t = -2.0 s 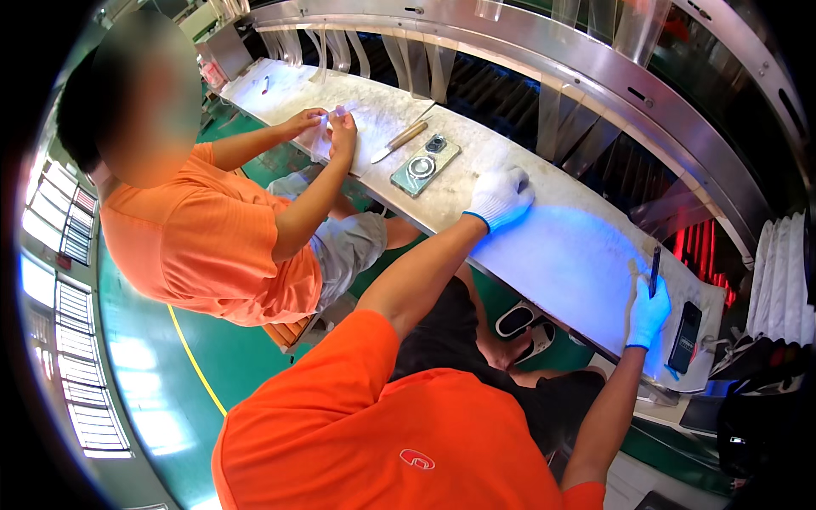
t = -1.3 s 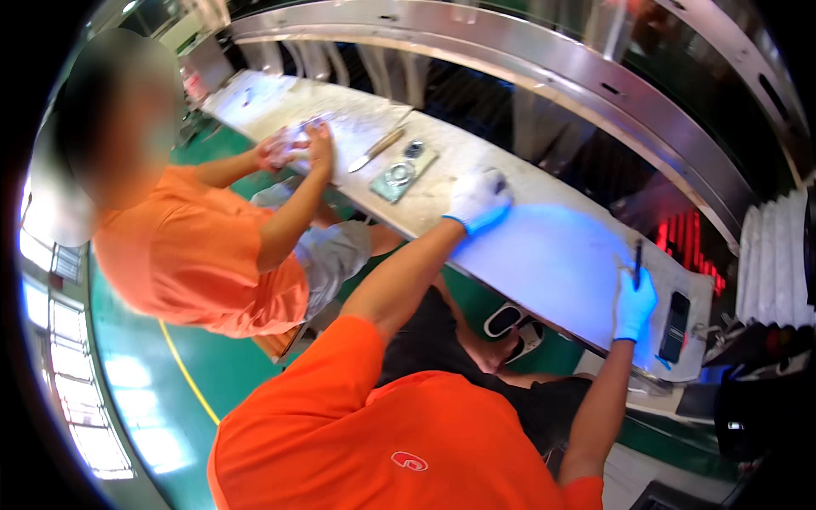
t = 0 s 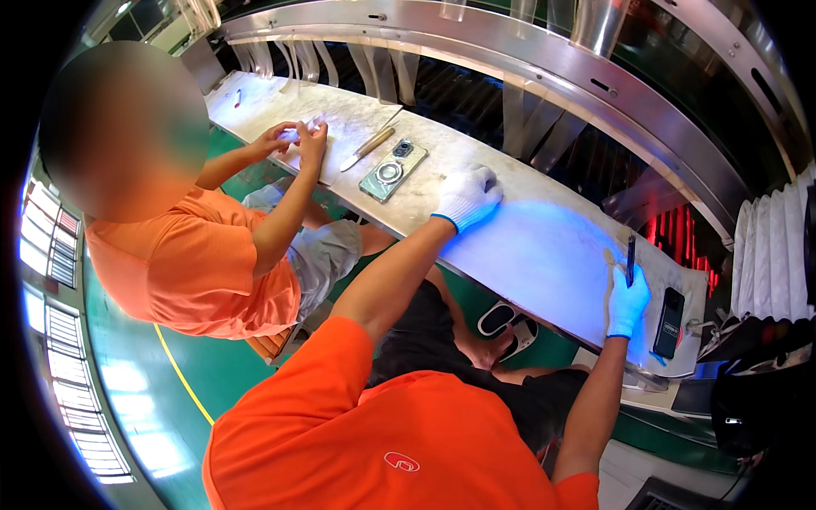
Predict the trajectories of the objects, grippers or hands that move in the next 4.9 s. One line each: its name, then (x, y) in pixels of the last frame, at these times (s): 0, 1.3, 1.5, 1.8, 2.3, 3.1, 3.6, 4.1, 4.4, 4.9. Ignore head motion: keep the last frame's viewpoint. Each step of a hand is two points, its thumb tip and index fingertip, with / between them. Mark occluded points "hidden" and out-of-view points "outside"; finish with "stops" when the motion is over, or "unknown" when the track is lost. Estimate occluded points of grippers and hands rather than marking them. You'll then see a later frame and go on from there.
left hand: (499, 188)/(492, 182) (494, 187)/(487, 185) (499, 185)/(494, 181) (500, 181)/(496, 160) (490, 185)/(485, 184) stops

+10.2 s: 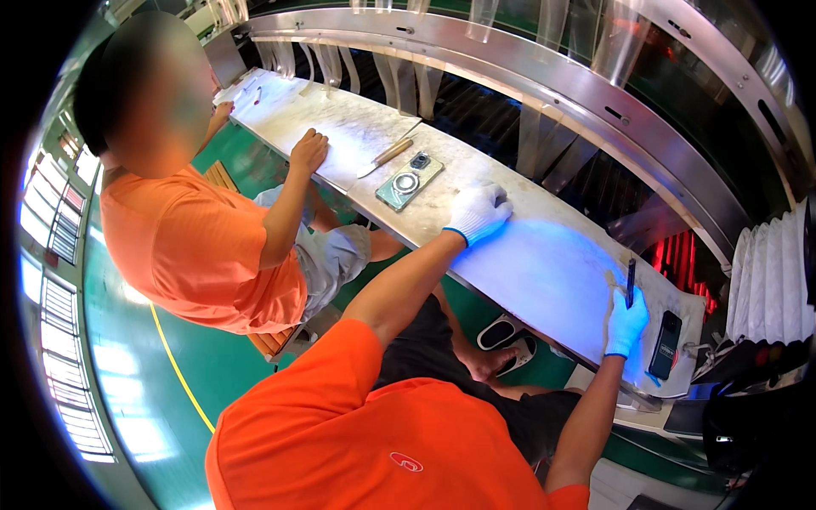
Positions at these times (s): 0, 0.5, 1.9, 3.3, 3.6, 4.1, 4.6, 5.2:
dark pen-like hand tool: (630, 283) (630, 283) (630, 281) (660, 308) (659, 318) (657, 308) (654, 303) (649, 297)
right hand: (618, 291)/(626, 288) (619, 291)/(626, 289) (618, 291)/(627, 288) (643, 289)/(637, 294) (654, 294)/(641, 292) (637, 288)/(631, 292) (632, 286)/(631, 288) (628, 286)/(628, 291)

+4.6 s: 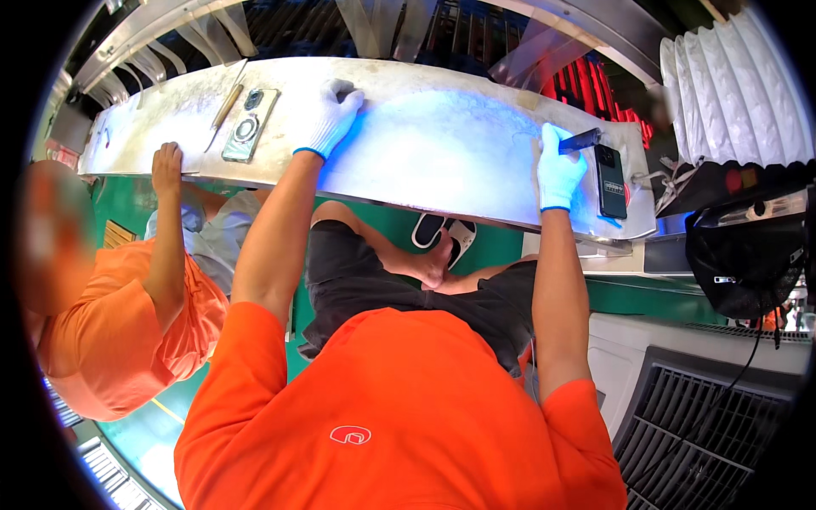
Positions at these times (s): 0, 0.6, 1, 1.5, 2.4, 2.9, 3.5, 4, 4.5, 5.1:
dark pen-like hand tool: (579, 142) (570, 136) (574, 142) (575, 142) (564, 147) (555, 143) (553, 142) (554, 137) stops

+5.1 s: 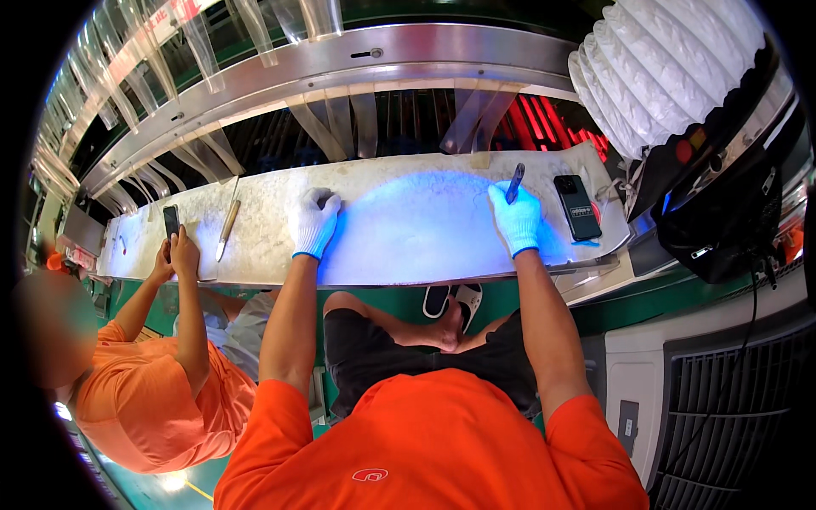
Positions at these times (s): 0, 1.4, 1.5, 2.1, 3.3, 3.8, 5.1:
dark pen-like hand tool: (514, 182) (525, 186) (525, 187) (532, 187) (526, 187) (526, 179) (526, 186)

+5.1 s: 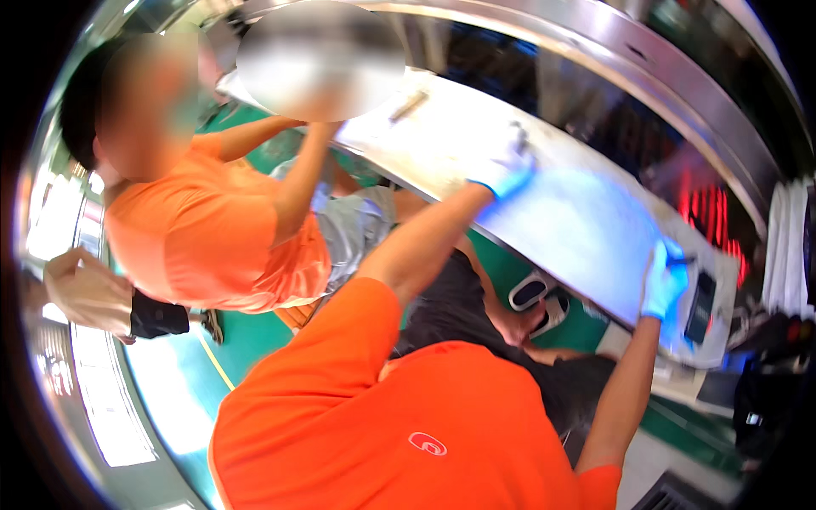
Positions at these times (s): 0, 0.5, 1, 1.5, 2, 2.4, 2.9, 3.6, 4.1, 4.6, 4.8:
left hand: (531, 154)/(524, 136) (548, 157)/(540, 142) (531, 154)/(526, 149) (530, 154)/(522, 147) (528, 152)/(520, 144) (530, 153)/(522, 145) (530, 155)/(524, 149) stops

